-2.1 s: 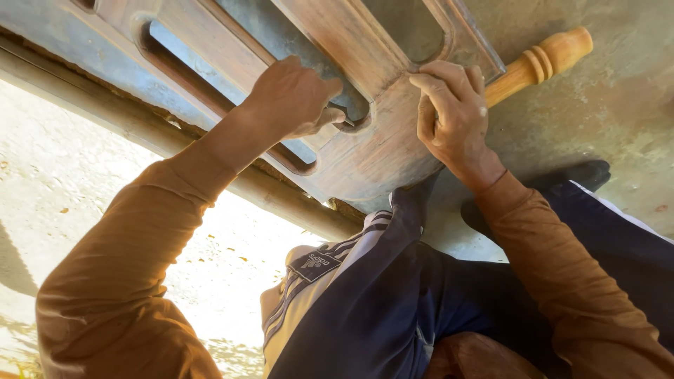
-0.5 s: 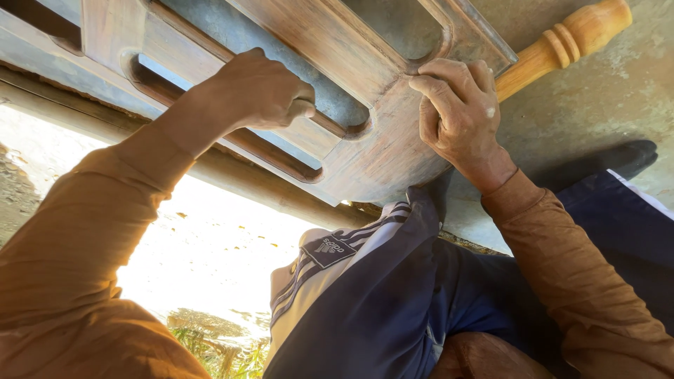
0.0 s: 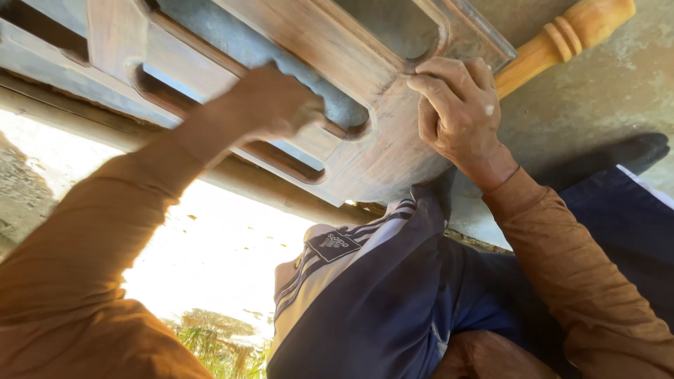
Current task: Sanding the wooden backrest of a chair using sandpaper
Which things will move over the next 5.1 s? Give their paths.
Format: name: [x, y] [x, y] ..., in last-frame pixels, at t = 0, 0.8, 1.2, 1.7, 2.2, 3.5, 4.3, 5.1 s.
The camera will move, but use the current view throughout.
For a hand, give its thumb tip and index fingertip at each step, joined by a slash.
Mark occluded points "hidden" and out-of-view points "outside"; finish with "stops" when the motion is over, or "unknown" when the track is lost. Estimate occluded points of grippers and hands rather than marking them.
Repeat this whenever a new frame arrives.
wooden chair with slatted backrest: [300, 37] [303, 30] [312, 26] [310, 29] [316, 30] [319, 33] [341, 44] [346, 53]
gray rectangular sanding sheet: [285, 93] [260, 76] [303, 98] hidden hidden [294, 113] [309, 124] [283, 125]
left hand: [322, 116]/[303, 120] [278, 82]/[278, 77] [317, 104]/[308, 104] [350, 132]/[332, 133] [325, 113]/[313, 114] [379, 113]/[353, 102] [370, 131]/[344, 110] [286, 143]/[294, 116]
right hand: [426, 83]/[410, 76] [435, 81]/[421, 76] [440, 78]/[426, 74] [435, 82]/[425, 80] [437, 81]/[426, 81] [441, 85]/[428, 83] [442, 90]/[424, 86] [308, 171]/[295, 136]

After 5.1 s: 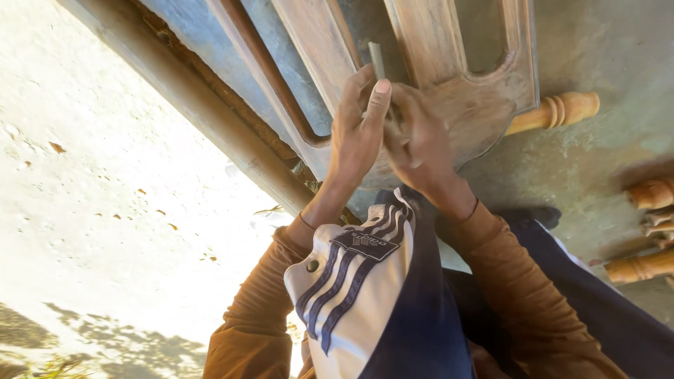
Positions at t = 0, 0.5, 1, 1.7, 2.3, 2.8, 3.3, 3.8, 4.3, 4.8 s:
wooden chair with slatted backrest: [421, 37] [421, 37] [408, 53] [405, 51] [404, 41] [396, 29] [403, 27] stops
gray rectangular sanding sheet: [379, 72] [374, 46] [364, 48] [365, 52] [359, 31] [341, 4] [356, 22] [357, 42] [355, 45] [350, 36]
left hand: [387, 90]/[379, 69] [388, 66]/[366, 53] [371, 68]/[368, 51] [370, 72]/[368, 56] [365, 53]/[359, 35] [334, 24]/[344, 10] [360, 30]/[359, 8] [358, 51]/[366, 25] [354, 56]/[369, 32] [351, 43]/[371, 26]
right hand: [380, 128]/[388, 88] [390, 109]/[391, 71] [449, 94]/[449, 77] [445, 97]/[439, 82] [443, 100]/[435, 85] [437, 105]/[429, 92] [438, 105]/[429, 92] [438, 100]/[430, 89] stops

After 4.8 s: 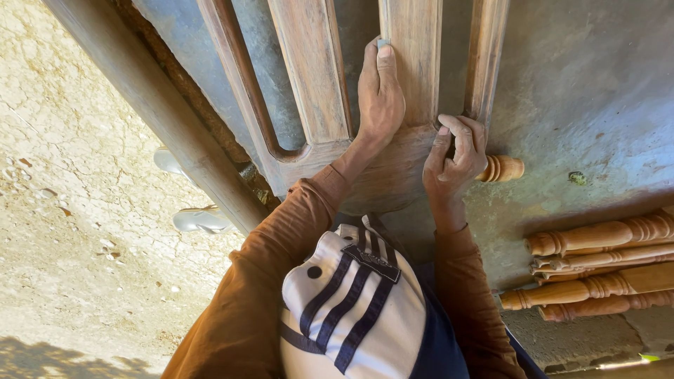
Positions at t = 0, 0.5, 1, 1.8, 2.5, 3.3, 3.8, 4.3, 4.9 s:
wooden chair with slatted backrest: [413, 47] [415, 52] [418, 31] [420, 36] [425, 20] [431, 9] [430, 15] [430, 11] [421, 12]
gray rectangular sanding sheet: [382, 44] [380, 24] [382, 8] hidden hidden outside outside [397, 1] outside
left hand: [385, 52]/[400, 42] [384, 31]/[399, 26] [388, 14]/[404, 10] outside outside outside outside [398, 4]/outside outside
right hand: [445, 129]/[442, 116] [445, 135]/[443, 123] [447, 133]/[445, 120] [448, 141]/[445, 127] [451, 135]/[449, 121] [451, 141]/[449, 127] [451, 143]/[449, 128] [451, 144]/[448, 128] [451, 137]/[448, 125]

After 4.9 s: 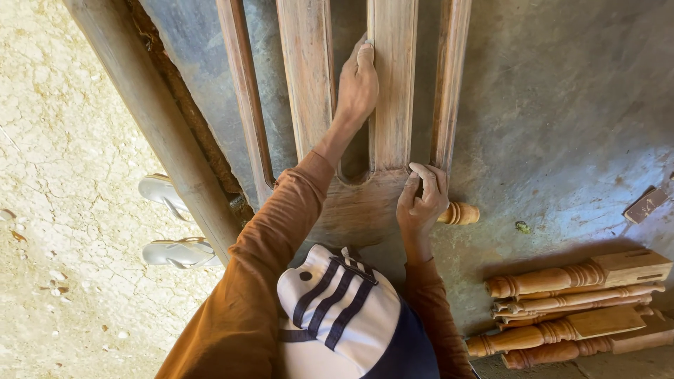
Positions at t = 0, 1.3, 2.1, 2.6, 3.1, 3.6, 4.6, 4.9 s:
wooden chair with slatted backrest: [393, 74] [398, 79] [411, 53] [437, 65] [442, 54] [440, 48] [399, 52] [399, 54]
gray rectangular sanding sheet: [368, 42] [373, 16] hidden hidden outside outside [377, 82] [380, 62]
left hand: [366, 49]/[372, 34] [380, 23]/[383, 33] outside outside outside [420, 10]/outside [393, 84]/[370, 64] [395, 54]/[366, 34]
right hand: [415, 174]/[413, 163] [417, 176]/[414, 165] [431, 161]/[429, 150] [449, 169]/[451, 159] [449, 166]/[453, 156] [443, 163]/[446, 152] [423, 165]/[413, 157] [416, 165]/[415, 152]

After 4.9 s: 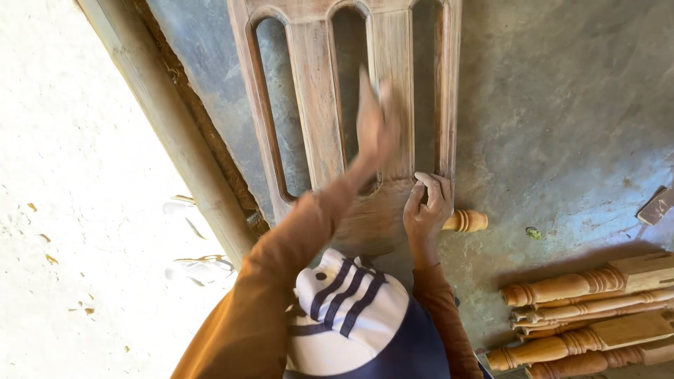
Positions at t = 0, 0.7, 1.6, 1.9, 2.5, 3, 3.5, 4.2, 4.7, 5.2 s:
wooden chair with slatted backrest: [392, 84] [391, 87] [393, 79] [389, 91] [391, 86] [405, 74] [453, 63] [475, 132] [479, 120] [479, 120]
gray rectangular sanding sheet: [376, 93] [382, 128] [399, 114] [390, 181] [384, 171] [413, 234] [470, 231] [512, 263] [523, 260] [486, 196]
left hand: [386, 86]/[362, 69] [396, 130]/[367, 112] [407, 124]/[383, 92] [384, 185]/[386, 166] [387, 160]/[385, 164] [357, 139]/[356, 126] [414, 128]/[383, 122] [444, 194]/[446, 190] [492, 232]/[492, 211] [483, 195]/[485, 196]
right hand: [420, 184]/[417, 172] [423, 180]/[419, 169] [425, 180]/[417, 171] [433, 193]/[425, 186] [411, 200]/[417, 184] [414, 236]/[417, 235] [469, 241]/[473, 233] [507, 270]/[509, 264] [515, 262]/[524, 259] [458, 216]/[475, 205]

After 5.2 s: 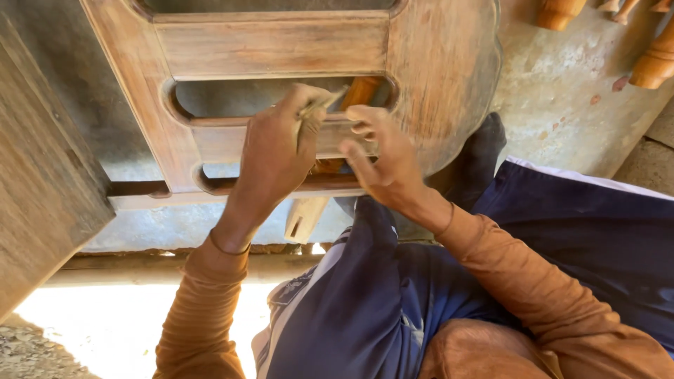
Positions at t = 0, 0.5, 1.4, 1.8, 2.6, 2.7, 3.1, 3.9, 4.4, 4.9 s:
wooden chair with slatted backrest: [274, 47] [274, 47] [285, 89] [300, 105] [271, 4] [237, 5] [237, 5] [237, 5] [237, 5] [279, 15]
gray rectangular sanding sheet: [326, 101] [376, 89] [422, 76] [400, 78] [353, 98] [321, 119] [315, 144] [306, 69] [327, 90] [533, 74]
left hand: [317, 111]/[329, 99] [377, 93]/[369, 92] [187, 81]/[135, 70] [208, 71]/[160, 69] [190, 94]/[145, 80] [240, 133]/[220, 115] [286, 154]/[279, 140] [291, 65]/[291, 54] [331, 86]/[324, 64] [230, 142]/[179, 115]
right hand: [341, 142]/[345, 108] [391, 96]/[393, 71] [425, 89]/[412, 41] [423, 86]/[391, 51] [367, 108]/[354, 83] [333, 141]/[334, 103] [321, 155]/[348, 124] [320, 90]/[326, 83] [342, 68]/[338, 62] [536, 72]/[541, 77]

